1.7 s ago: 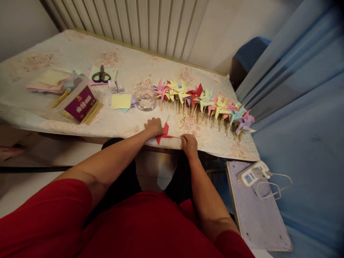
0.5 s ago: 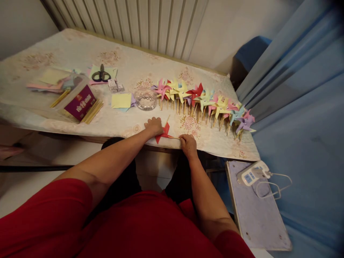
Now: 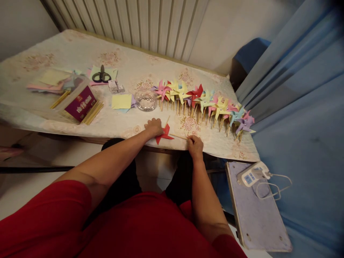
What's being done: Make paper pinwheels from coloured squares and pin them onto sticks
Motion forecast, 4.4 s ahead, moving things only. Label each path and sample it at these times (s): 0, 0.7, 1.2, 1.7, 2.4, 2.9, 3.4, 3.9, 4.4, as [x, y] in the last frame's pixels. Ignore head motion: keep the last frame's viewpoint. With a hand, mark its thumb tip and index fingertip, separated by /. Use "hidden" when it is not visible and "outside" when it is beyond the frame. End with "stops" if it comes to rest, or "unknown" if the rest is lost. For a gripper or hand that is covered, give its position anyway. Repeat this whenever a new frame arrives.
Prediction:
red paper pinwheel: [164, 134] [162, 135] [162, 135] [162, 135] [159, 124] [172, 102] [173, 96] stops
thin wooden stick: [182, 138] [183, 126] [177, 123] hidden hidden hidden hidden hidden hidden
left hand: [165, 133]/[160, 124] [161, 119]/[161, 121] [160, 117]/[160, 117] [161, 117]/[160, 117] [158, 106]/[159, 111] [164, 112]/[164, 115] [168, 118]/[168, 121] [169, 122]/[168, 124] [168, 122]/[167, 123]
right hand: [189, 140]/[186, 140] [189, 130]/[186, 128] [178, 120]/[177, 122] [167, 121]/[167, 124] [171, 114]/[169, 116] [171, 113]/[172, 113] [168, 114]/[170, 115] stops

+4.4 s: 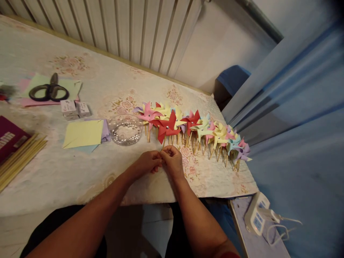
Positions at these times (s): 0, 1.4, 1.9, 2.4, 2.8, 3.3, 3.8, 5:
red paper pinwheel: [168, 127] [158, 131] [157, 131] [157, 131] [158, 131] [157, 131] [157, 131] [160, 129]
left hand: [162, 162]/[161, 164] [155, 146]/[152, 150] [157, 147]/[153, 150] [156, 147]/[152, 151] [156, 147]/[152, 151] [156, 147]/[151, 151] [156, 147]/[152, 150] [163, 150]/[155, 152]
right hand: [160, 152]/[163, 152] [155, 156]/[158, 155] [155, 156]/[158, 155] [153, 156]/[157, 155] [153, 156]/[157, 156] [153, 156]/[157, 156] [153, 156]/[157, 156] [153, 153]/[157, 154]

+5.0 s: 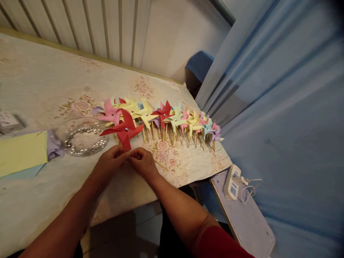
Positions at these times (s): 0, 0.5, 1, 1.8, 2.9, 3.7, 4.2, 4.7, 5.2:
red paper pinwheel: [126, 130] [126, 129] [125, 130] [125, 131] [142, 120] [125, 117] stops
left hand: [134, 152]/[127, 156] [134, 153]/[129, 155] [136, 154]/[128, 156] [134, 154]/[125, 157] [130, 156]/[128, 158] [126, 157]/[124, 159] stops
right hand: [125, 157]/[129, 157] [127, 157]/[130, 157] [128, 158]/[129, 158] [128, 159]/[128, 159] [138, 147]/[140, 148] [127, 145]/[128, 144] [127, 142]/[127, 142] stops

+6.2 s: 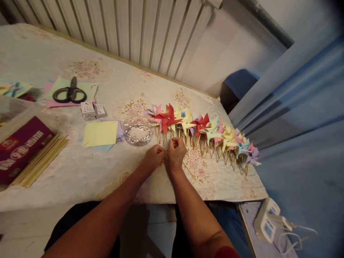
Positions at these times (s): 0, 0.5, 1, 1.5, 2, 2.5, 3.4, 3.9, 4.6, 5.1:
thin wooden stick: [188, 170] [183, 162] [172, 160] [169, 157] stops
left hand: [164, 154]/[164, 153] [165, 154]/[164, 153] [172, 154]/[170, 154] [169, 149]/[166, 153] [165, 145]/[167, 148] [166, 146]/[167, 148] stops
right hand: [172, 141]/[171, 141] [189, 168]/[184, 165] [173, 162]/[172, 162] [169, 161]/[166, 160] stops

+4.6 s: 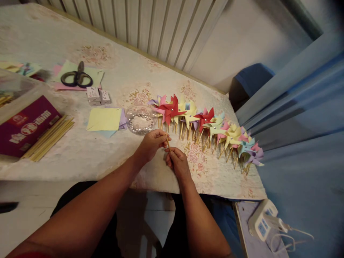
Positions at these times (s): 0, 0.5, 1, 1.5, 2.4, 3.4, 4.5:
thin wooden stick: [169, 146] [169, 146] [168, 146] [167, 147] [158, 152] [160, 149] [161, 149]
left hand: [169, 138]/[167, 138] [169, 136]/[167, 138] [168, 136]/[167, 138] [167, 137]/[166, 140] [148, 149]/[147, 151] [120, 132]/[118, 126] [106, 124]/[114, 122]

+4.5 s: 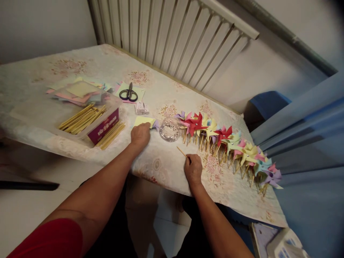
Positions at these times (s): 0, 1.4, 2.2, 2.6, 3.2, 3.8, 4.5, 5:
thin wooden stick: [184, 155] [184, 154] [201, 166] [202, 167] [201, 167] [202, 167] [206, 173] [210, 178]
stack of slit pastel paper squares: [145, 123] [155, 138] [180, 165] stops
left hand: [146, 128]/[150, 128] [151, 137]/[147, 135] [178, 162]/[177, 156] [175, 159]/[173, 158] [180, 171]/[181, 169] [181, 170]/[183, 159] stops
right hand: [189, 158]/[186, 157] [189, 158]/[185, 157] [204, 170]/[200, 170] [204, 170]/[200, 170] [204, 170]/[200, 169] [205, 170]/[200, 169] [194, 162]/[191, 160] [186, 154]/[185, 156]

